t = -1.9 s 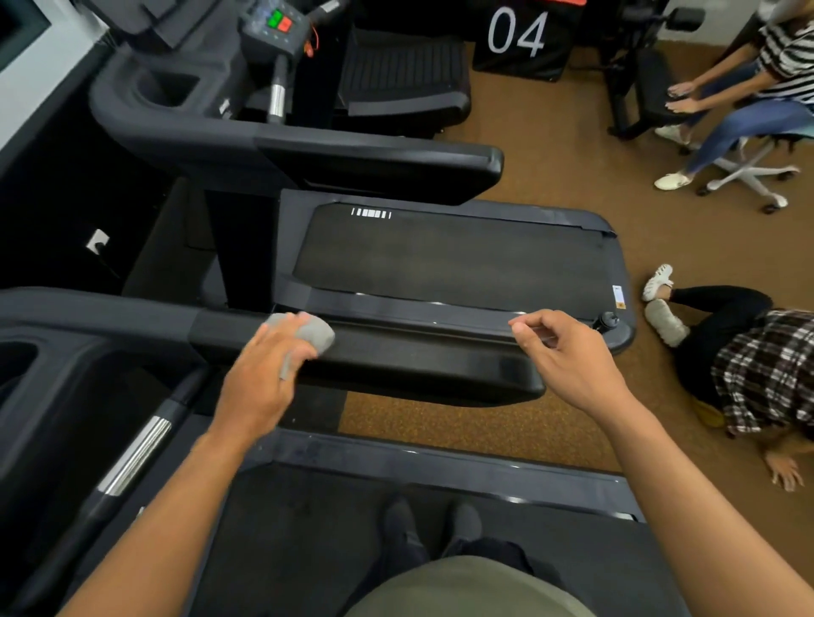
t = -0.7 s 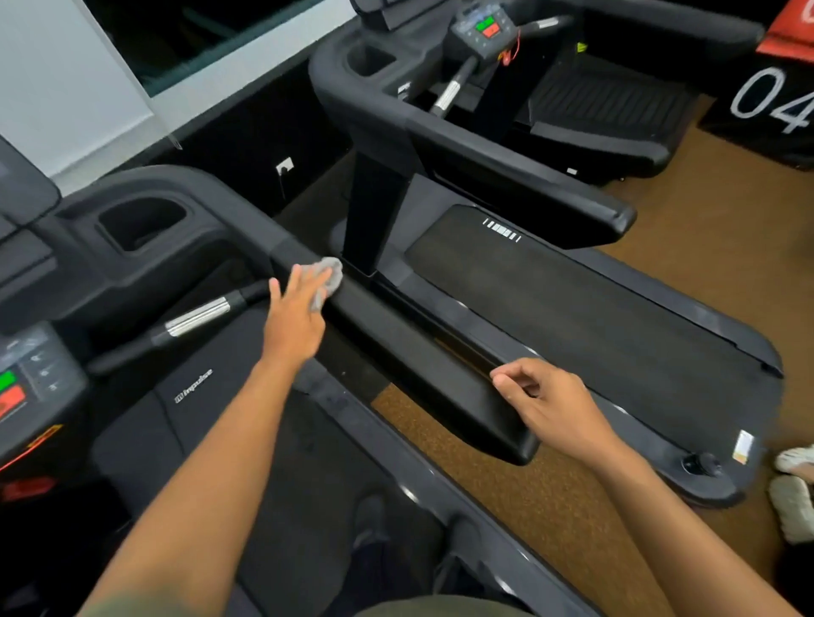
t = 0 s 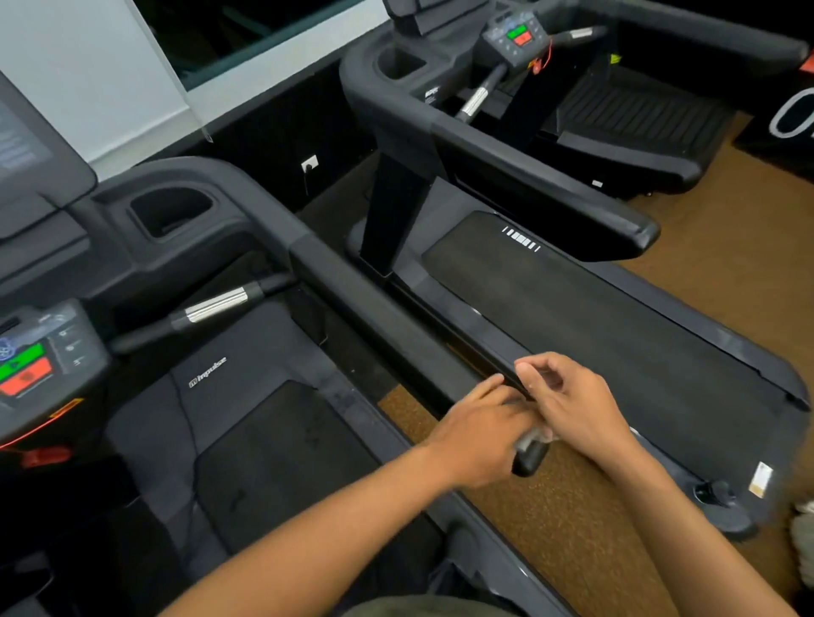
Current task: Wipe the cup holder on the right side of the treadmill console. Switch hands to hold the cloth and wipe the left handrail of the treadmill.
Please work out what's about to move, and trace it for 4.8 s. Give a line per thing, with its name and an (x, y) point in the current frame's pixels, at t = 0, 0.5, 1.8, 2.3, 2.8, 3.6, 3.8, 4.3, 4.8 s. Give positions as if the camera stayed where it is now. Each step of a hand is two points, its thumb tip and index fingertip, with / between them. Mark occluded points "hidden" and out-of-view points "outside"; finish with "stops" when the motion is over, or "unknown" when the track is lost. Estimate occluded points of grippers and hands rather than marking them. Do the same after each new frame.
grey cleaning cloth: (530, 439) (356, 254) (324, 315) (484, 475) (372, 390) (372, 236) (340, 243) (420, 315) (496, 370)
left hand: (512, 444)/(536, 422) (335, 266)/(352, 255) (311, 296)/(318, 297) (460, 439)/(469, 448) (350, 336)/(396, 354) (288, 275)/(293, 273) (288, 278)/(287, 278) (325, 284)/(319, 288) (399, 339)/(374, 329)
right hand: (523, 364)/(516, 369) (496, 389)/(494, 377) (392, 317)/(394, 303) (396, 337)/(398, 321) (374, 358)/(360, 371) (369, 224)/(368, 237) (336, 249)/(334, 265) (417, 313)/(410, 331) (494, 369)/(479, 391)

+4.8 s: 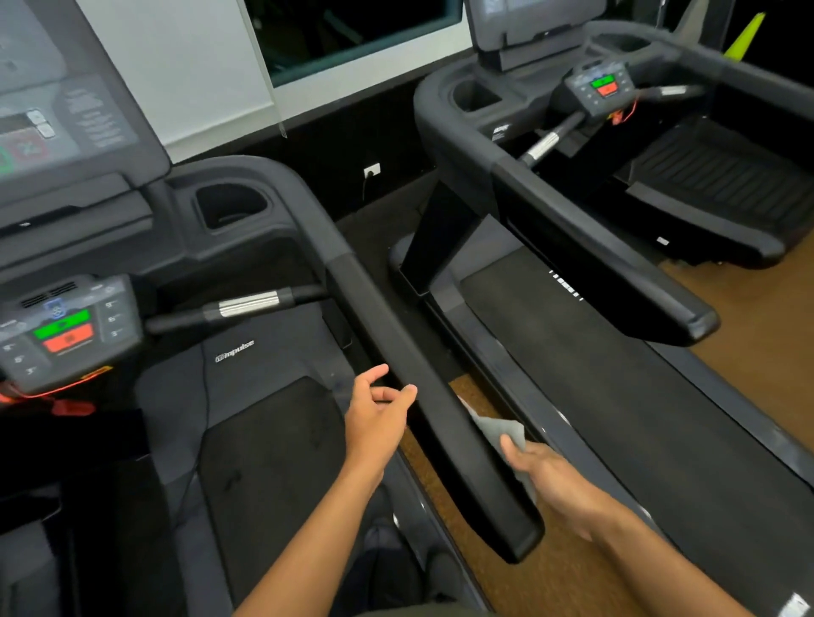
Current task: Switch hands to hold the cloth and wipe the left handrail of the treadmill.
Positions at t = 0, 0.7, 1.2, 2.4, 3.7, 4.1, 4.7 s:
grey cleaning cloth: (504, 440) (384, 297) (319, 225) (291, 219) (227, 162) (210, 188) (211, 198)
left hand: (411, 383)/(389, 366) (301, 422)/(297, 414) (249, 340)/(251, 335) (240, 324)/(243, 317) (167, 243)/(173, 236) (157, 226)/(165, 220) (153, 224)/(161, 218)
right hand: (501, 439)/(481, 457) (376, 298)/(393, 298) (311, 236)/(334, 217) (308, 256)/(286, 223) (221, 140)/(236, 153) (207, 177)/(225, 189) (207, 196)/(219, 214)

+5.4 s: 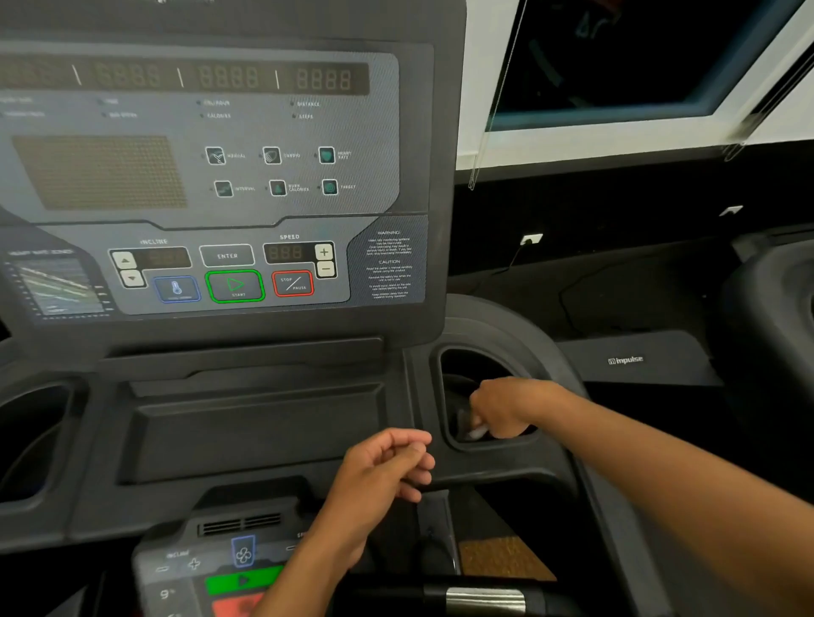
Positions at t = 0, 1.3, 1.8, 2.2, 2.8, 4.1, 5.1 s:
grey cleaning cloth: (472, 427) (461, 366) (458, 416) (457, 411) (455, 404) (458, 408) (450, 363)
left hand: (418, 449)/(432, 442) (410, 440)/(423, 433) (417, 435)/(429, 430) (419, 431)/(430, 428) (423, 418)/(433, 414) (416, 425)/(427, 421) (419, 431)/(429, 426)
right hand: (490, 423)/(487, 432) (456, 365)/(456, 374) (461, 430)/(465, 436) (491, 415)/(486, 416) (449, 405)/(452, 414) (476, 415)/(477, 418) (456, 359)/(445, 366)

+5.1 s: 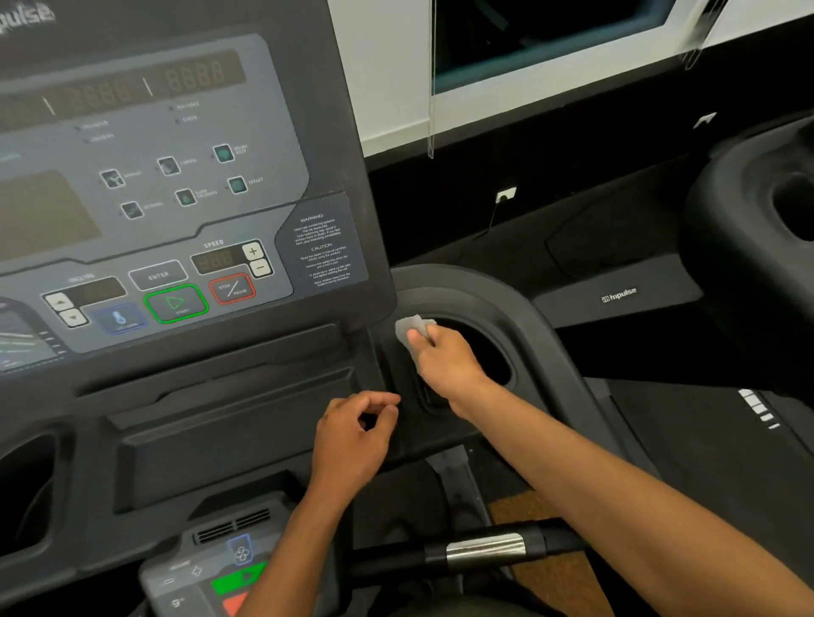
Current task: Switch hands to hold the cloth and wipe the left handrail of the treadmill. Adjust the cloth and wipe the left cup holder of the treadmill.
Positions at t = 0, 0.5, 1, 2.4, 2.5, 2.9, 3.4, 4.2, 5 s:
grey cleaning cloth: (413, 333) (437, 388) (405, 328) (464, 390) (463, 389) (461, 384) (416, 398) (307, 592) outside
left hand: (391, 405)/(400, 397) (395, 405)/(404, 399) (393, 404)/(402, 399) (393, 406)/(401, 399) (392, 407)/(401, 400) (390, 416)/(400, 412) (378, 419)/(388, 414) (266, 567)/(271, 587) outside
right hand: (417, 328)/(411, 337) (463, 402)/(449, 406) (431, 333)/(412, 326) (480, 377)/(472, 377) (473, 381)/(474, 379) (448, 369)/(471, 368) (420, 396)/(428, 403) (311, 547)/(297, 528) outside

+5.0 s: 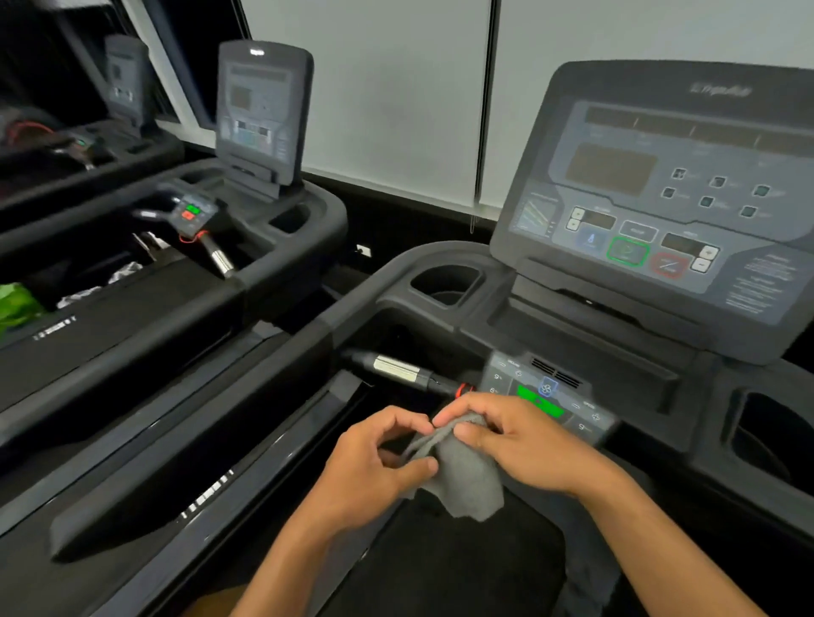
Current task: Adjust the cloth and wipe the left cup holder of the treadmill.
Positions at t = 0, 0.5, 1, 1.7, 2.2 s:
grey cleaning cloth: (460, 468) (234, 515) (75, 552) outside (74, 509)
left hand: (433, 465)/(432, 433) (215, 491)/(217, 478) (65, 538)/(60, 523) outside (72, 450)/(83, 430)
right hand: (459, 424)/(436, 421) (235, 463)/(209, 471) (77, 494)/(54, 512) (22, 551)/(56, 516) (90, 516)/(128, 496)

